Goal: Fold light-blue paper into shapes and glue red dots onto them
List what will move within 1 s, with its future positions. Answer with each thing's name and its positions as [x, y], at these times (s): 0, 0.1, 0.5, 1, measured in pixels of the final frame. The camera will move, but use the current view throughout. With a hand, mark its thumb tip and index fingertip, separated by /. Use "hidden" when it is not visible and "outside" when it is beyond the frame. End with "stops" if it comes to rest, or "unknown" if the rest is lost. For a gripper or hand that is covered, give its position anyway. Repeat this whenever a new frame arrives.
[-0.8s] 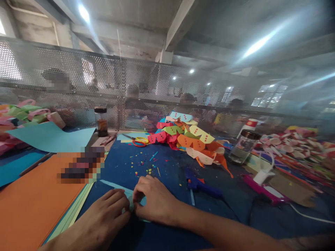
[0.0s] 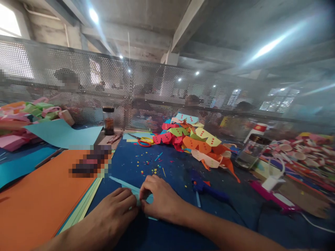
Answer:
left hand: [134, 216]/[139, 220] [133, 218]/[139, 221] [135, 223]/[138, 223] [135, 230]/[146, 215]

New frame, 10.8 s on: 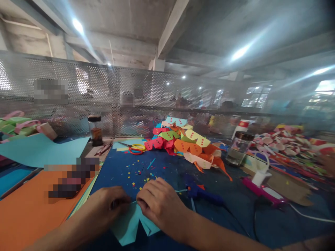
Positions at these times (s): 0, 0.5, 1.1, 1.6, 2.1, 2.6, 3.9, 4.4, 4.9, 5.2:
light-blue folded paper shape: [135, 215] [134, 217] [133, 214] [133, 216] [132, 215] [132, 215] [130, 205] [128, 208] [129, 211] [132, 207]
left hand: [125, 204]/[128, 210] [125, 207]/[127, 211] [125, 204]/[127, 206] [125, 205]/[127, 211] [124, 203]/[124, 211] [125, 203]/[125, 211] [126, 194]/[121, 205] [126, 201]/[121, 205] [127, 209]/[119, 212] [128, 204]/[122, 209]
right hand: [138, 199]/[140, 202] [138, 203]/[140, 205] [137, 200]/[139, 201] [136, 202]/[140, 203] [137, 203]/[141, 203] [136, 203]/[142, 203] [142, 190]/[143, 191] [138, 197]/[139, 195] [138, 200]/[143, 201] [141, 195]/[149, 194]

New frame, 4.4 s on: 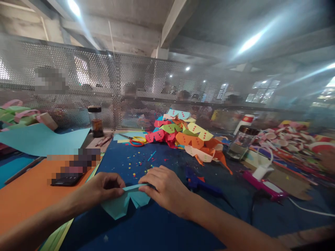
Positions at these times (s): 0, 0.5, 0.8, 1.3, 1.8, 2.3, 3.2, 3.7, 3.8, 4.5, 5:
light-blue folded paper shape: [129, 197] [130, 200] [133, 196] [137, 192] [133, 187] [132, 197] [132, 207] [129, 208] stops
blue hot glue gun: [199, 184] [199, 184] [199, 184] [199, 184] [199, 184] [199, 184] [202, 190] [170, 193] [169, 195] [156, 204] [154, 204]
left hand: [128, 190]/[123, 194] [128, 198]/[121, 200] [129, 193]/[124, 198] [128, 192]/[127, 196] [124, 188]/[124, 187] [122, 200]/[125, 194] [122, 215]/[122, 211] [121, 214]/[122, 207] [122, 213]/[122, 205] [123, 211]/[125, 200] [124, 209]/[125, 198]
right hand: [140, 187]/[141, 185] [140, 190]/[144, 191] [142, 185]/[150, 184] [153, 177]/[157, 180] [195, 167]/[193, 171] [215, 195]/[211, 188] [200, 203]/[196, 199] [166, 208]/[166, 207] [165, 211]/[165, 210] [152, 219]/[162, 218] [151, 218]/[161, 217]

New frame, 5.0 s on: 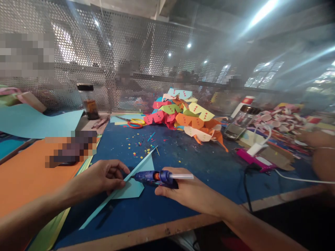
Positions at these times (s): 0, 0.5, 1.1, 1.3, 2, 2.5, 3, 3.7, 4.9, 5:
light-blue folded paper shape: [130, 183] [130, 182] [130, 181] [130, 182] [130, 182] [132, 180] [135, 175] [139, 187] [140, 183] [141, 184]
blue hot glue gun: [157, 178] [157, 175] [161, 170] [162, 169] [164, 166] [179, 166] [199, 166] stops
left hand: [127, 184]/[127, 175] [127, 185]/[125, 177] [127, 185]/[122, 178] [126, 185]/[123, 178] [126, 186]/[123, 179] [126, 184]/[123, 177] [128, 179]/[126, 172] [129, 182]/[127, 180] [124, 177]/[135, 182] [124, 177]/[135, 183]
right hand: [154, 190]/[163, 189] [154, 185]/[164, 185] [158, 179]/[165, 180] [159, 178]/[166, 179] [162, 174]/[167, 176] [173, 175]/[174, 177] [200, 169]/[199, 161] [154, 170]/[154, 172] stops

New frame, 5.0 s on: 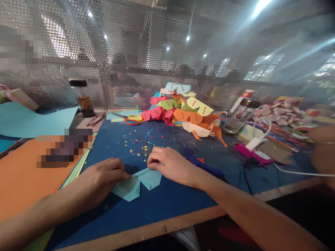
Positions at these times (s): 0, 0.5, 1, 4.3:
light-blue folded paper shape: [138, 181] [138, 179] [139, 179] [142, 168]
left hand: [120, 176]/[132, 181] [125, 173]/[136, 178] [119, 175]/[138, 177] [131, 166]/[134, 173]
right hand: [151, 164]/[151, 170] [150, 164]/[150, 167] [150, 163]/[151, 168] [151, 154]/[151, 163]

